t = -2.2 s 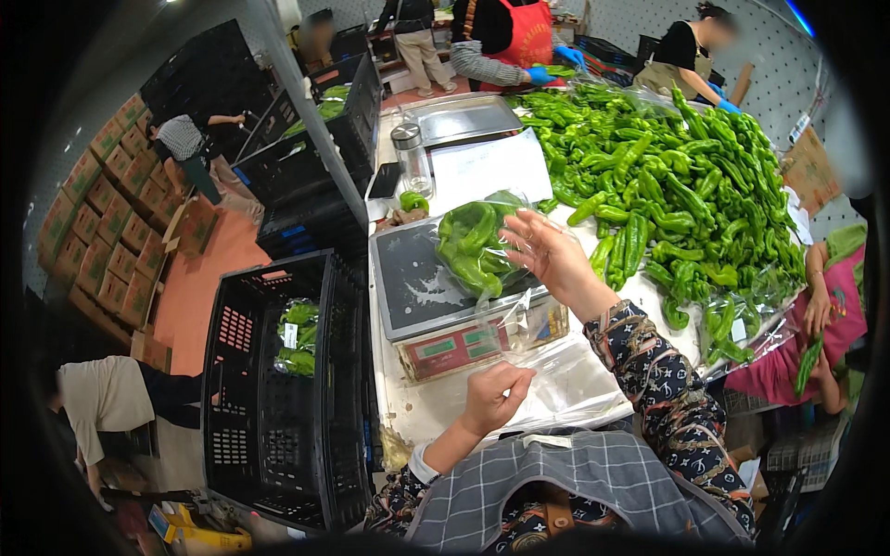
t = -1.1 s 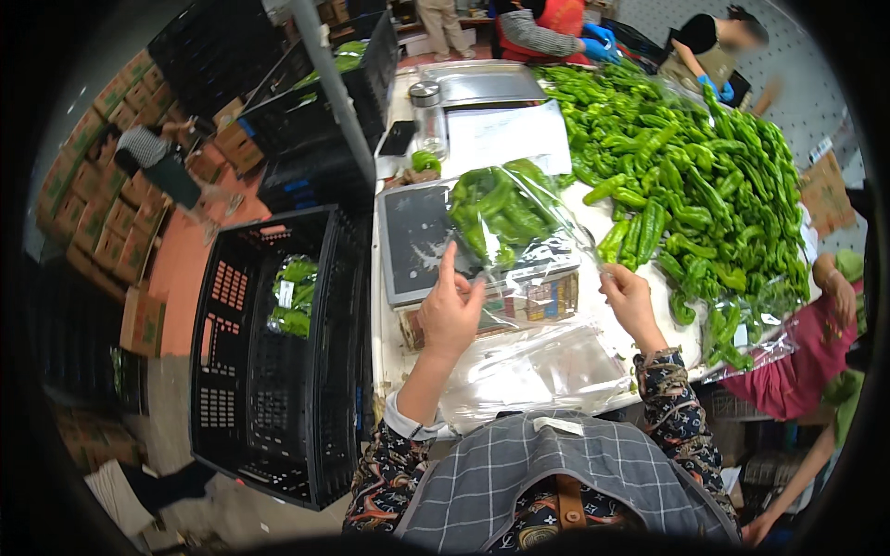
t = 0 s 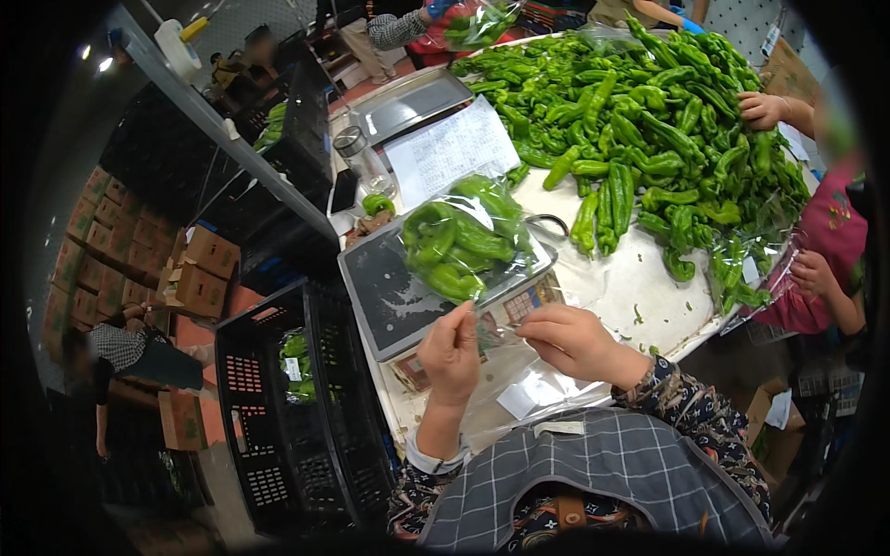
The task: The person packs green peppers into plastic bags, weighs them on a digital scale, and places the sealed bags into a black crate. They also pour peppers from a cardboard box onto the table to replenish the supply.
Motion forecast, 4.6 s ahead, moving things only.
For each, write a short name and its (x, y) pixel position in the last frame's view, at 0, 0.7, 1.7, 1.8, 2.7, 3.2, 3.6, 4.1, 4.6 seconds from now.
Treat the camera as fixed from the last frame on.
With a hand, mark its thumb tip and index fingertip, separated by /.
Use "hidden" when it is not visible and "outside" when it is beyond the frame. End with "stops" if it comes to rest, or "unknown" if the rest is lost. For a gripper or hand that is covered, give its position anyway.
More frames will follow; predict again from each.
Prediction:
clear bag of green peppers: (466, 243) (468, 244) (480, 243) (476, 246) (477, 246) (472, 248) (451, 257) (460, 251) (454, 258)
curled green pepper: hidden (520, 265) (537, 306) (537, 306) (657, 285) (669, 264) stops
large green pepper: (620, 197) (620, 197) (620, 197) (620, 197) (620, 197) (612, 205) (573, 315) (465, 250) (441, 260)
left hand: (472, 316)/(467, 306) (493, 319)/(492, 312) (483, 315)/(480, 307) (482, 317)/(479, 311) (489, 322)/(480, 330) (487, 324)/(482, 324) (497, 312)/(493, 303) (521, 296)/(518, 286) (522, 334)/(518, 317)
right hand: (538, 337)/(526, 326) (516, 257)/(513, 260) (668, 301)/(684, 277) (629, 317)/(636, 291) (646, 252)/(653, 234) (622, 223)/(621, 202) (628, 343)/(604, 298) (521, 276)/(507, 260) (547, 309)/(532, 299)

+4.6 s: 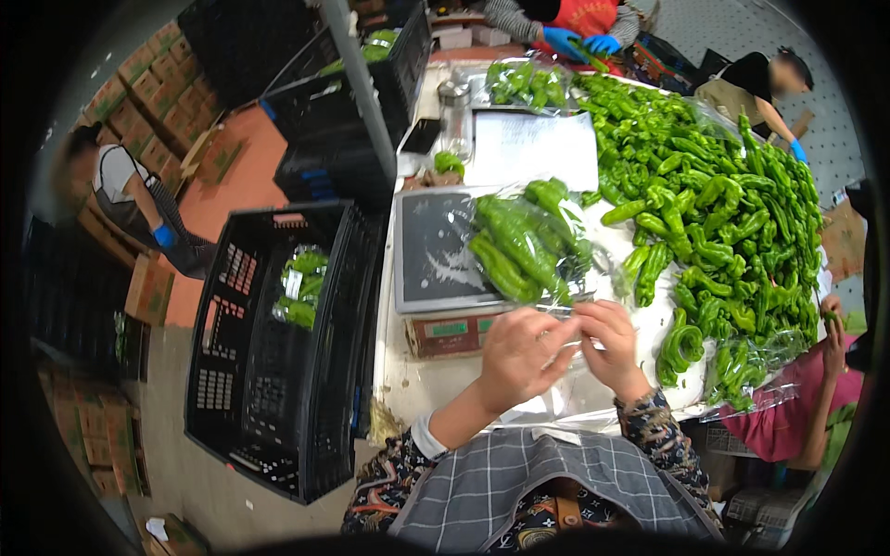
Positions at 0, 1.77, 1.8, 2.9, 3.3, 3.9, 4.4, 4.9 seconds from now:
clear bag of green peppers: (531, 246) (544, 238) (548, 238) (540, 244) (547, 248) (542, 209) (519, 245) (518, 248)
large green pepper: (519, 242) (535, 245) (537, 246) (529, 253) (527, 244) (514, 249) (504, 252) (507, 252)
light green pepper: (631, 268) (626, 259) (627, 259) (554, 233) (557, 238) (547, 234) (540, 231) (539, 233)
left hand: (568, 343)/(578, 325) (538, 306)/(539, 295) (540, 304)/(541, 294) (528, 328)/(515, 275) (498, 299)/(508, 271) (415, 196)/(428, 174) (454, 345)/(462, 333) (456, 342)/(468, 320)
right hand: (585, 331)/(579, 316) (606, 279)/(620, 261) (613, 278)/(625, 261) (605, 336)/(617, 304) (650, 282)/(643, 280) (649, 182)/(638, 188) (600, 331)/(597, 322) (501, 365)/(499, 350)

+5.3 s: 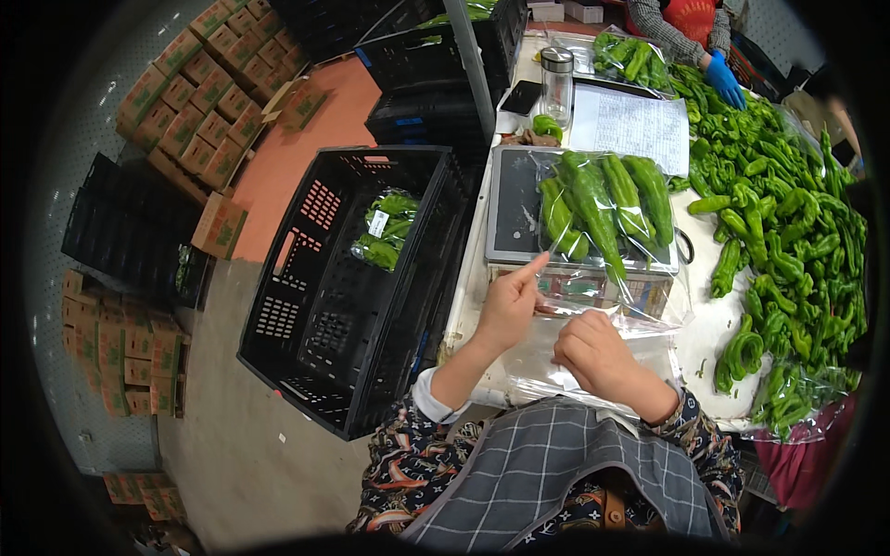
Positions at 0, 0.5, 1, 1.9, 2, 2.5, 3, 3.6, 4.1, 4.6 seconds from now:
clear bag of green peppers: (606, 213) (602, 212) (597, 217) (601, 228) (595, 230) (590, 236) (598, 225) (371, 222) (365, 290) (356, 304)
large green pepper: (594, 213) (592, 211) (589, 217) (592, 222) (586, 229) (579, 234) hidden hidden hidden hidden
light green pepper: (626, 199) (626, 198) (622, 201) (622, 218) (618, 218) (614, 220) hidden hidden hidden hidden
left hand: (537, 286)/(549, 259) (547, 298)/(559, 268) (518, 306)/(534, 277) (522, 213)/(534, 227) (524, 223)/(531, 239) (518, 265)/(543, 247) (554, 214)/(559, 186) (297, 245)/(310, 224) (330, 300)/(336, 300) (325, 306)/(306, 307)
right hand: (561, 354)/(566, 347) (556, 332)/(558, 323) (822, 275)/(821, 281) (690, 237)/(678, 259) (674, 242)/(669, 265) (673, 276)/(664, 257) (681, 236)/(678, 229) (680, 279)/(667, 281) (706, 306)/(698, 306) (771, 454)/(765, 444)

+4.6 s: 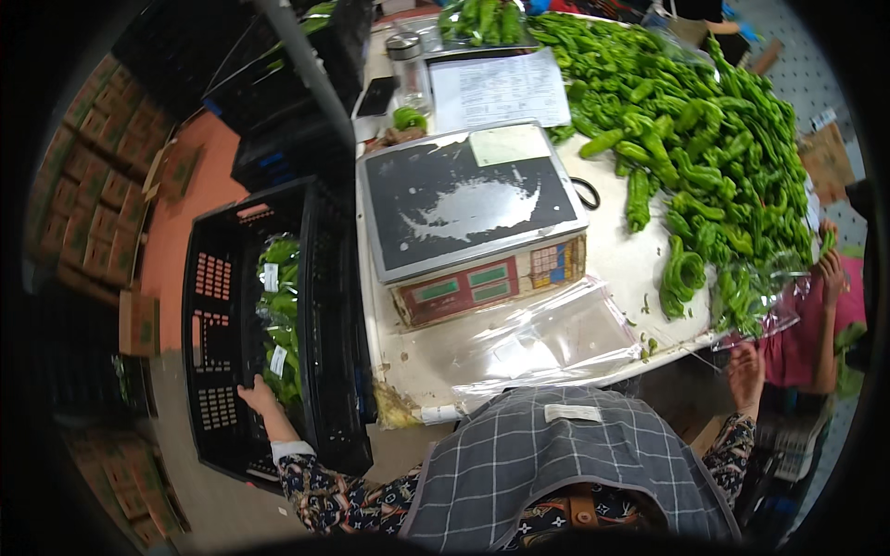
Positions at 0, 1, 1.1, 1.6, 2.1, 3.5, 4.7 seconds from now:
clear plastic bag with white label: hidden (502, 348) (508, 343) (543, 317) (664, 115) (516, 231) (531, 251)
left hand: (256, 375)/(239, 382) (420, 311)/(424, 290) (424, 311)/(429, 290) (459, 307)/(464, 285) (522, 315)/(526, 291) (450, 287)/(458, 245) (384, 272)/(368, 258)
right hand: (752, 357)/(741, 350) (567, 333)/(573, 330) (565, 349)/(571, 346) (623, 281)/(623, 275) (753, 156)/(746, 144) (602, 274)/(615, 270) (646, 260)/(626, 251)

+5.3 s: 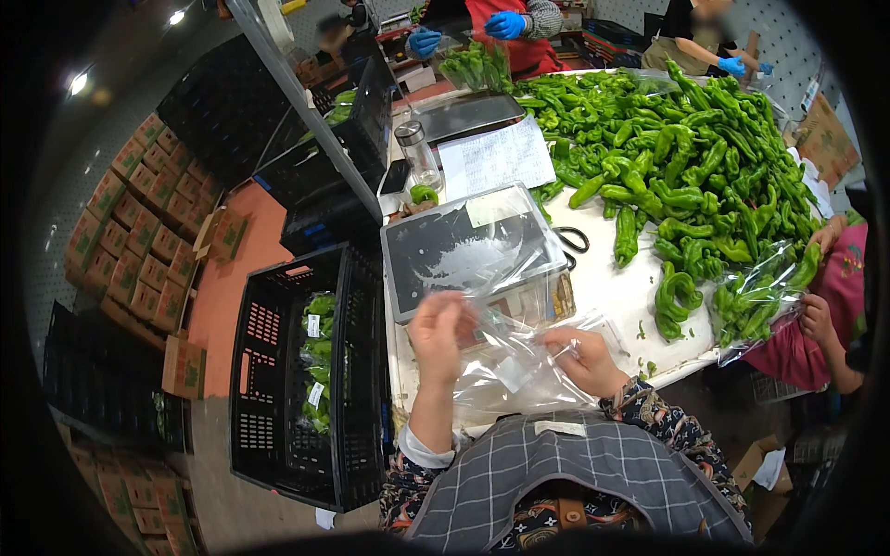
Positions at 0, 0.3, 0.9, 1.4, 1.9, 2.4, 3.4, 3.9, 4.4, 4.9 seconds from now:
curled green pepper: (679, 293) (679, 293) (679, 293) (679, 293) (679, 293) (679, 293) (529, 257) (517, 246) (512, 233) (511, 235)
clear plastic bag with white label: (503, 309) (483, 237) (569, 241) (521, 240) (506, 251) (507, 268) (508, 246) (483, 241) (480, 232) (481, 233)
long bent green pepper: (662, 310) (662, 310) (662, 310) (662, 310) (662, 310) (662, 310) (662, 310) (662, 310) (619, 334) (630, 311)
left hand: (455, 302)/(461, 298) (459, 306)/(466, 286) (565, 345)/(563, 297) (484, 303)/(479, 283) (497, 316)/(492, 278) (446, 307)/(443, 297) (493, 302)/(495, 282) (488, 318)/(482, 284) (504, 287)/(502, 279) (498, 289)/(496, 280)
right hand: (550, 350)/(542, 338) (591, 338)/(614, 304) (543, 249)/(559, 215) (538, 256)/(556, 213) (504, 303)/(502, 263) (548, 335)/(539, 323) (509, 313)/(486, 284) (575, 301)/(570, 294) (662, 323)/(663, 310) (617, 321)/(627, 308)

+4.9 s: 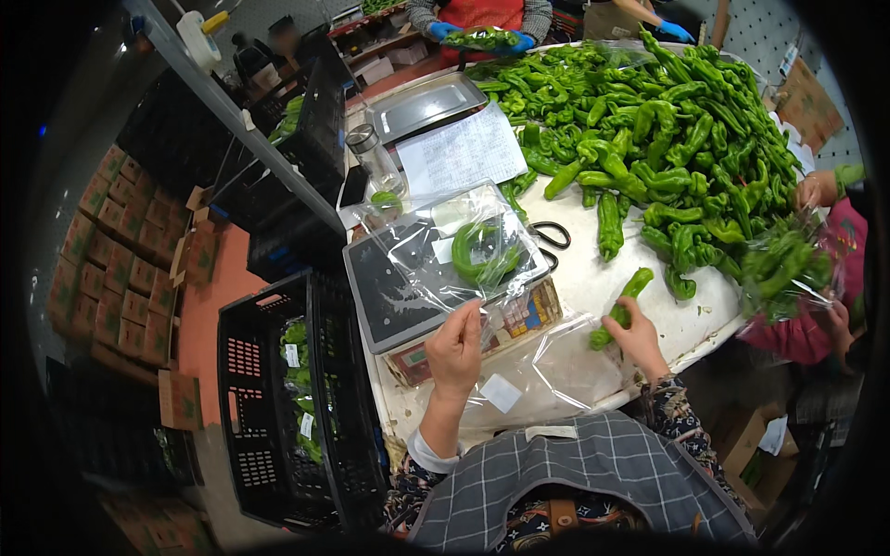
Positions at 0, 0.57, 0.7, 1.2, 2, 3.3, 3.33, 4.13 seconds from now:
curled green pepper: (485, 253) (485, 264) (491, 245) (463, 247) (467, 230) (471, 227) (474, 226) (470, 203)
long bent green pepper: (622, 307) (507, 316) (469, 247) (449, 265) hidden (472, 273) (474, 270) (478, 260)
wrinkled green pepper: (609, 225) (609, 225) (609, 225) (609, 225) (609, 225) (431, 297) (433, 284) (439, 256)
thick green pepper: hidden hidden hidden (673, 216) (673, 216) (673, 216) (673, 216) (656, 193)
left hand: (477, 312)/(474, 300) (488, 310)/(487, 293) (491, 319)/(489, 303) (466, 312)/(462, 296) (453, 320)/(453, 307) (435, 308)/(437, 296) (442, 309)/(443, 297) (457, 327)/(452, 316)
right hand: (609, 319)/(618, 303) (516, 321)/(486, 299) (481, 280)/(464, 250) (499, 291)/(484, 269) (474, 295)/(458, 263) (457, 325)/(447, 295) (452, 318)/(445, 285) (675, 209)/(679, 195)

